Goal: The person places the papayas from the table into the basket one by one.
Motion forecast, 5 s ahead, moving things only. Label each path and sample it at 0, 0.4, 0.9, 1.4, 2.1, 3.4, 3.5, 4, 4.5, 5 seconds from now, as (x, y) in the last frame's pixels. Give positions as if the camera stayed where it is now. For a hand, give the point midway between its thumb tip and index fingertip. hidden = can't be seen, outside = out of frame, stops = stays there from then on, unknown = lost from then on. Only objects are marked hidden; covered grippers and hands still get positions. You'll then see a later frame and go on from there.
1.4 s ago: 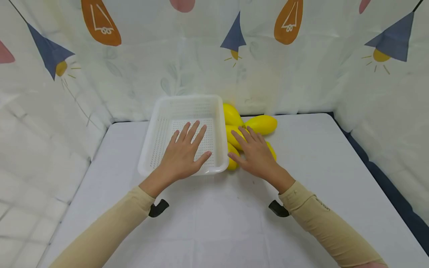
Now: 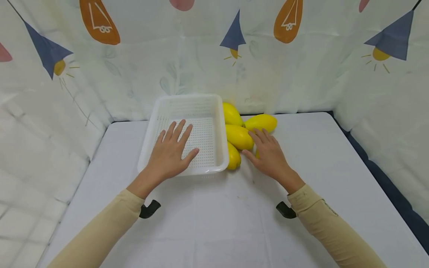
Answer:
right hand: (240, 142) (245, 142) (248, 144) (252, 144) (254, 145) (258, 148) unknown

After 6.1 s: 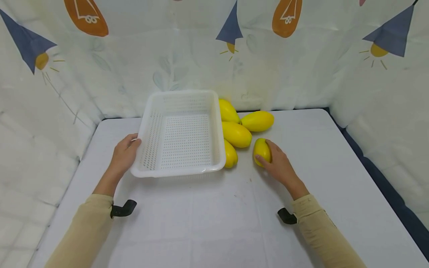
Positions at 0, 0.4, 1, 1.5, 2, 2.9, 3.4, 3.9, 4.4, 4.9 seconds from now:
white plastic basket: (180, 133) (180, 133) (180, 133) (180, 133) (180, 133) (180, 133) (180, 133) (180, 133) (183, 133) (189, 133)
yellow papaya: (262, 152) (262, 150) (262, 144) (259, 140) (254, 138) (237, 135) (227, 133) (223, 133) (218, 134) (215, 134)
left hand: (129, 135) (131, 139) (132, 138) (133, 142) (132, 143) (130, 143) (131, 143) (131, 143) (134, 143) (141, 143)
right hand: (256, 148) (258, 146) (258, 140) (256, 135) (250, 132) (232, 131) (220, 128) (215, 130) (210, 131) (206, 132)

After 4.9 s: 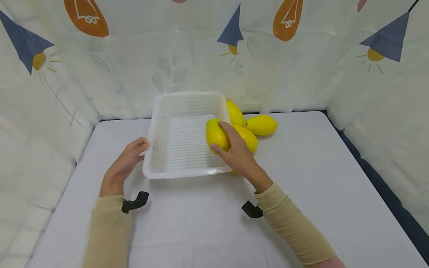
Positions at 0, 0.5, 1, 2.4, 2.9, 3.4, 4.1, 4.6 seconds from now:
yellow papaya: (217, 136) (213, 138) (209, 142) (202, 150) (180, 163) stops
right hand: (208, 134) (203, 137) (198, 141) (191, 151) (194, 147) (200, 142) (207, 138) (212, 136)

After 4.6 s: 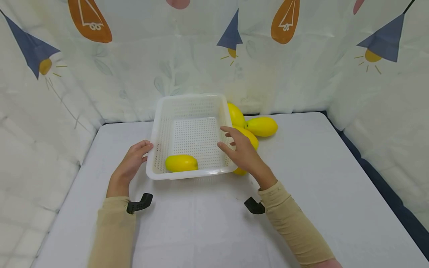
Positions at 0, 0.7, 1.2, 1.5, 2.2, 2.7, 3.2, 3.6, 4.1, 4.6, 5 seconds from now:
right hand: (213, 137) (222, 133) (229, 131) (232, 130) (239, 129) (241, 129) (244, 129) (246, 129) (247, 128) (250, 127) unknown

